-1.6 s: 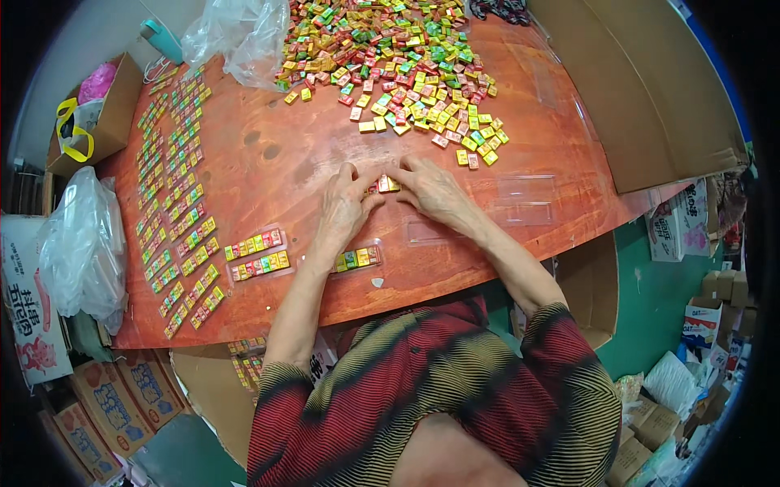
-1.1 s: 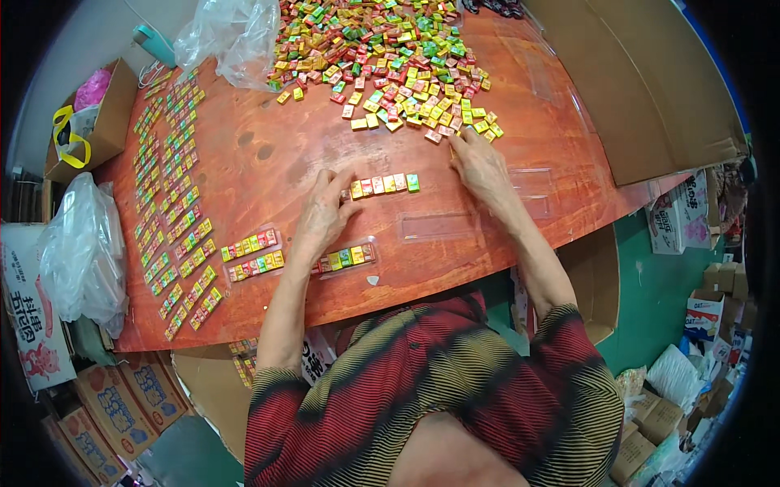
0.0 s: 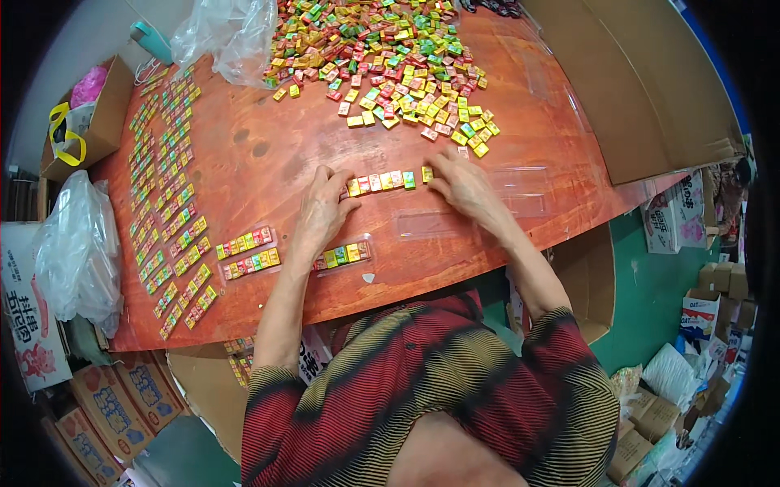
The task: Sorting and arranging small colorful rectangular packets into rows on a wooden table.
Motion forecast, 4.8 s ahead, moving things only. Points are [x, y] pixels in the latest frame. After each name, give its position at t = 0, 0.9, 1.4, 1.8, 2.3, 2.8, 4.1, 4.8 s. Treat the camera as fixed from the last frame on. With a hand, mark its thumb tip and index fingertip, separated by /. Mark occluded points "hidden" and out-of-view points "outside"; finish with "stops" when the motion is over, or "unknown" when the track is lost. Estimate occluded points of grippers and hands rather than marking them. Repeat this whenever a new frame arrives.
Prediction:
row of colorful candy packets: [380, 183] [391, 183] [431, 218] [432, 215] [429, 215] [450, 217] [445, 221] [345, 256]
clear plastic tray: [435, 225] [435, 225] [434, 222] [434, 220] [432, 220] [450, 221] [446, 225] [346, 260]
clear tray filled with packets: [336, 257] [336, 257] [336, 257] [336, 257] [336, 257] [323, 263] [337, 256] [347, 271]
left hand: [358, 204]/[352, 176] [385, 196]/[386, 174] [419, 241]/[416, 216] [426, 251]/[416, 206] [419, 231]/[400, 187] [379, 224]/[368, 197] [426, 239]/[428, 212] [340, 283]/[324, 247]
right hand: [435, 180]/[434, 160] [409, 190]/[406, 176] [467, 229]/[458, 211] [454, 246]/[458, 204] [452, 241]/[459, 201] [394, 225]/[398, 202] [482, 213]/[482, 199] [373, 244]/[368, 230]

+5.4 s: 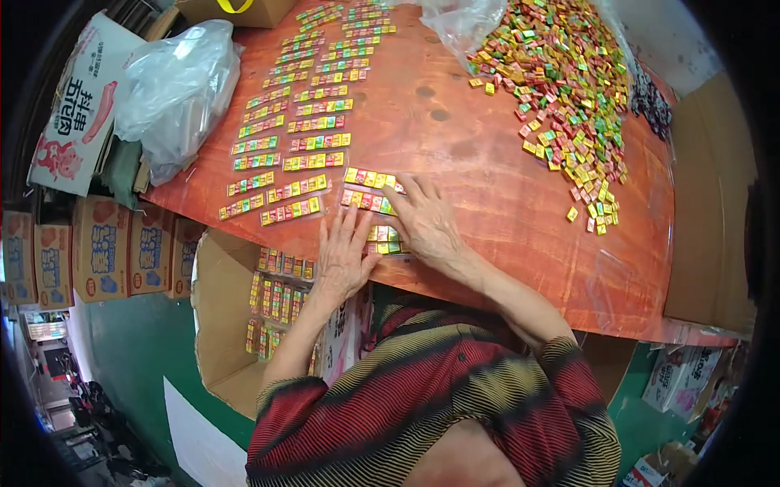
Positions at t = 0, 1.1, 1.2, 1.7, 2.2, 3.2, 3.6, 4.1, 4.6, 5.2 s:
row of colorful candy packets: [380, 234] [420, 100] [422, 90] [429, 59] [428, 65] [425, 76] [425, 66] [416, 64] stops
clear plastic tray: [380, 236] [420, 102] [422, 91] [429, 61] [428, 66] [425, 77] [425, 68] [417, 65] stops
clear tray filled with packets: [381, 248] [425, 122] [427, 112] [429, 85] [425, 88] [417, 96] [419, 94] [413, 93] [410, 87] [405, 78]
clear tray filled with packets: [373, 180] [397, 77] [400, 69] [411, 44] [413, 41] [416, 35] stops
clear tray filled with packets: [369, 202] [399, 87] [402, 79] [413, 53] [413, 50] stops
clear plastic tray: hidden hidden hidden hidden hidden hidden hidden hidden [608, 271] [582, 264]
left hand: [382, 255]/[370, 212] [420, 121]/[406, 95] [423, 112]/[410, 86] [425, 83]/[411, 59] [407, 74]/[409, 51] [409, 88]/[411, 76] [414, 80]/[413, 65] [439, 118]/[440, 84] [404, 99]/[396, 69] [542, 287]/[564, 252]
right hand: [393, 219]/[393, 190] [415, 88]/[412, 77] [422, 79]/[419, 65] [452, 59]/[445, 42] [538, 175]/[536, 157] [574, 249]/[574, 237] [564, 252]/[565, 238] [574, 258]/[575, 244] [582, 291]/[597, 276] [640, 207]/[648, 204]

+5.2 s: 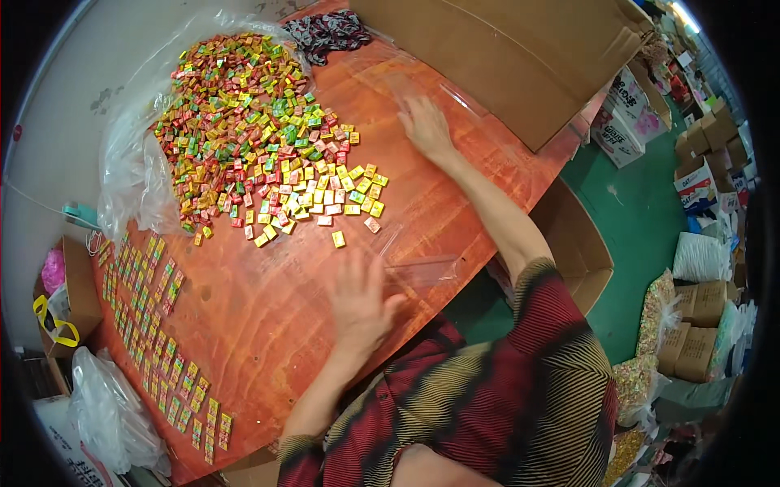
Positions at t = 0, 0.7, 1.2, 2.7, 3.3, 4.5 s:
clear plastic tray: [402, 241] [337, 287] [313, 303] [314, 306] [293, 314] [289, 314]
clear plastic tray: [423, 273] [376, 317] [367, 346] [347, 351] [328, 359] [327, 351]
clear plastic tray: [405, 97] [413, 187] [409, 225] [390, 297] stops
clear plastic tray: hidden [448, 167] [450, 179] [446, 174] [417, 231] [415, 236]
left hand: [397, 295]/[374, 259] [372, 329]/[352, 299] [374, 342]/[355, 315] [354, 326]/[324, 301] [323, 339]/[298, 315] unknown
right hand: [402, 120]/[407, 107] [438, 211]/[437, 201] [450, 241]/[444, 221] [452, 206]/[454, 186] [447, 209]/[441, 203] [457, 111]/[461, 102]

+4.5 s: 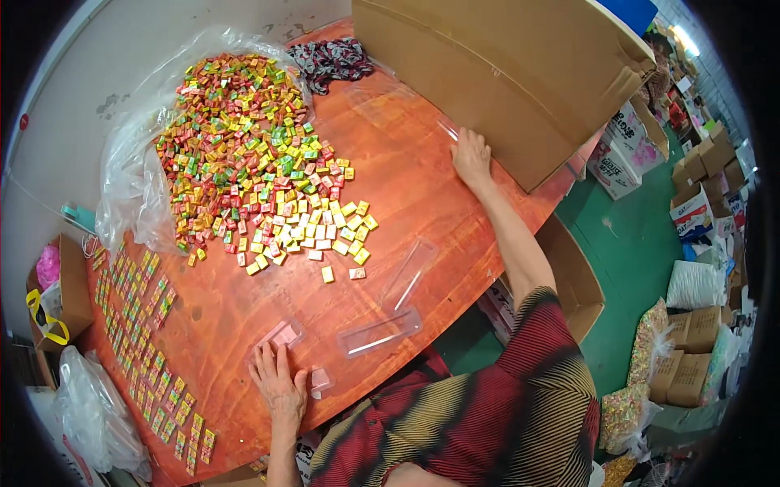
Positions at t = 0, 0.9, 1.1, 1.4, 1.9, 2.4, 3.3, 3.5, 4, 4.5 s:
clear plastic tray: [316, 380] [316, 380] [316, 380] [316, 380] [316, 380] [316, 380] [297, 389] [294, 396] stops
clear plastic tray: [380, 332] [380, 332] [380, 332] [380, 332] [380, 332] [380, 332] [367, 330] [366, 329] [359, 336] [353, 340]
clear plastic tray: [409, 275] [409, 275] [409, 275] [409, 275] [409, 275] [409, 275] [409, 275] [398, 273] [423, 257] [423, 257]
clear plastic tray: [452, 133] [408, 176] [408, 176] [408, 176] [408, 176] [408, 176] hidden hidden hidden hidden
clear plastic tray: hidden [378, 88] [377, 90] [420, 128] [451, 141] stops
clear plastic tray: [375, 107] [375, 107] [375, 107] [375, 107] [359, 118] [389, 153] [407, 188] stops
right hand: [456, 147]/[460, 139] [375, 95]/[383, 73] [384, 106]/[390, 88] [421, 142]/[412, 132] [339, 140]/[346, 107] [400, 160]/[382, 152] [379, 346]/[362, 337] [402, 292]/[387, 282] [390, 330]/[382, 321] [384, 332]/[382, 326]

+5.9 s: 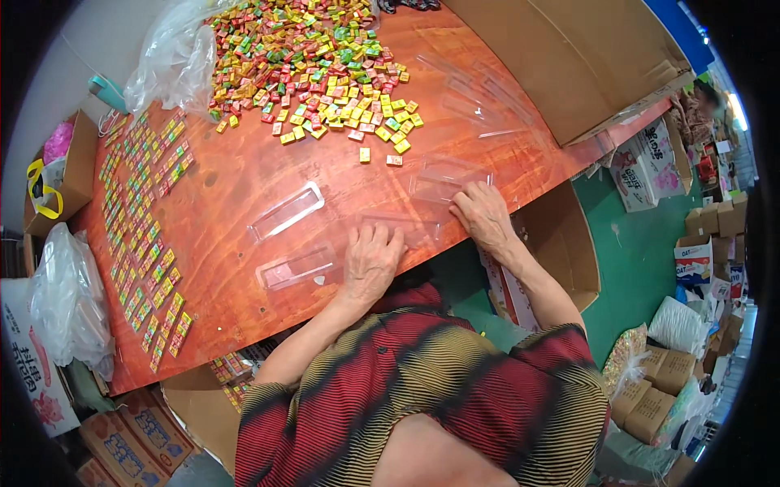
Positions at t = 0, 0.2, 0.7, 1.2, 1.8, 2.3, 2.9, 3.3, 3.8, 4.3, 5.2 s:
clear plastic tray: [288, 212] [288, 212] [309, 210] [324, 218] stops
clear plastic tray: [402, 231] [395, 212] [395, 212] [395, 212] hidden hidden hidden hidden hidden hidden hidden
bunch of loose candy packets: hidden hidden [299, 95] [299, 95] [299, 108] [295, 162] [260, 159] stops
short row of candy packets: hidden hidden hidden hidden hidden hidden hidden [268, 176] [280, 178] [295, 184] [289, 187]
left hand: [404, 252]/[402, 232] [385, 253]/[373, 218] [344, 247]/[318, 211] [330, 203]/[305, 171] [275, 104]/[260, 84] [285, 168]/[270, 144] [307, 245]/[289, 221] [264, 187]/[256, 170] [286, 191]/[276, 166] [298, 179]/[285, 162] [291, 194]/[284, 181]
right hand: [456, 211]/[464, 207] [450, 211]/[454, 186] [423, 238]/[420, 195] [379, 157]/[376, 121] [311, 86]/[313, 62] [307, 153]/[292, 131] [332, 210]/[317, 191] [290, 174]/[290, 170] [296, 167]/[290, 162] [309, 174]/[311, 166] [317, 156]/[323, 147]

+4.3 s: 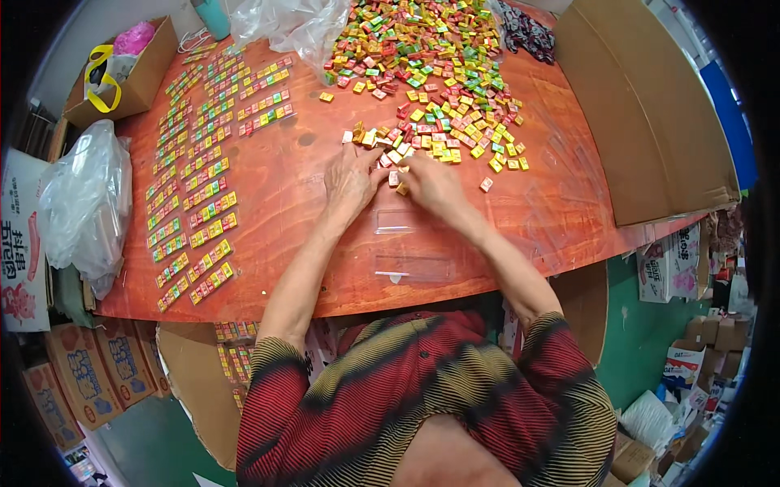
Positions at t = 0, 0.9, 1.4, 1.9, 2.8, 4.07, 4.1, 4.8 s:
short row of candy packets: [385, 177] [378, 177] [370, 181] [370, 181] [353, 190] [376, 181] [377, 181] [383, 182]
left hand: [390, 173]/[382, 152] [377, 185]/[375, 170] [358, 192]/[357, 168] [359, 196]/[358, 171] [353, 205]/[347, 179] [374, 194]/[374, 169] stops
right hand: [405, 173]/[407, 166] [413, 158]/[422, 153] [420, 164]/[426, 156] [395, 174]/[394, 160] [371, 185]/[373, 175] [399, 193]/[400, 182] [400, 190]/[401, 180] [423, 181]/[425, 178]

